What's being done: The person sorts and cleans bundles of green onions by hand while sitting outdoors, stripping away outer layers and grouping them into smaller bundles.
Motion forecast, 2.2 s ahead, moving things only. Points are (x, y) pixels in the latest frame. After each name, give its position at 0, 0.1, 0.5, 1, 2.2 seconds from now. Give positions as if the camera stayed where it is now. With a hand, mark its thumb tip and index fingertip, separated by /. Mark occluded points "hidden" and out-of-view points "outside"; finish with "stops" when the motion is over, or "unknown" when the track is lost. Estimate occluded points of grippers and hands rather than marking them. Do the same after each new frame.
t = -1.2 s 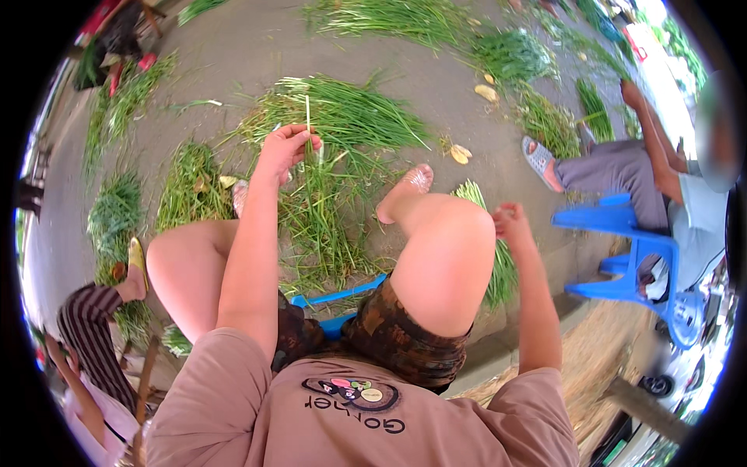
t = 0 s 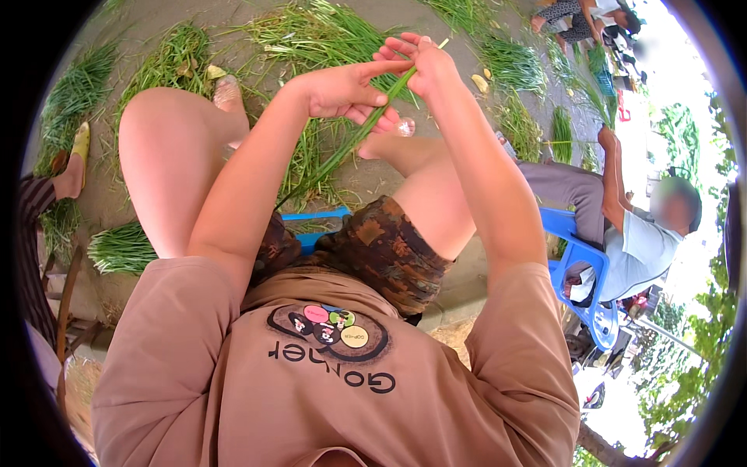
single green onion stalk: (364, 130) (375, 124) (410, 98) (408, 76) (386, 67)
left hand: (384, 105)/(403, 67) (383, 111)/(406, 67) (359, 141)/(396, 95) (314, 101)/(328, 65) (344, 108)/(364, 67)
right hand: (425, 38)/(403, 38) (436, 43)/(413, 40) (482, 44)/(471, 37) (483, 52)/(462, 41) (457, 45)/(453, 39)

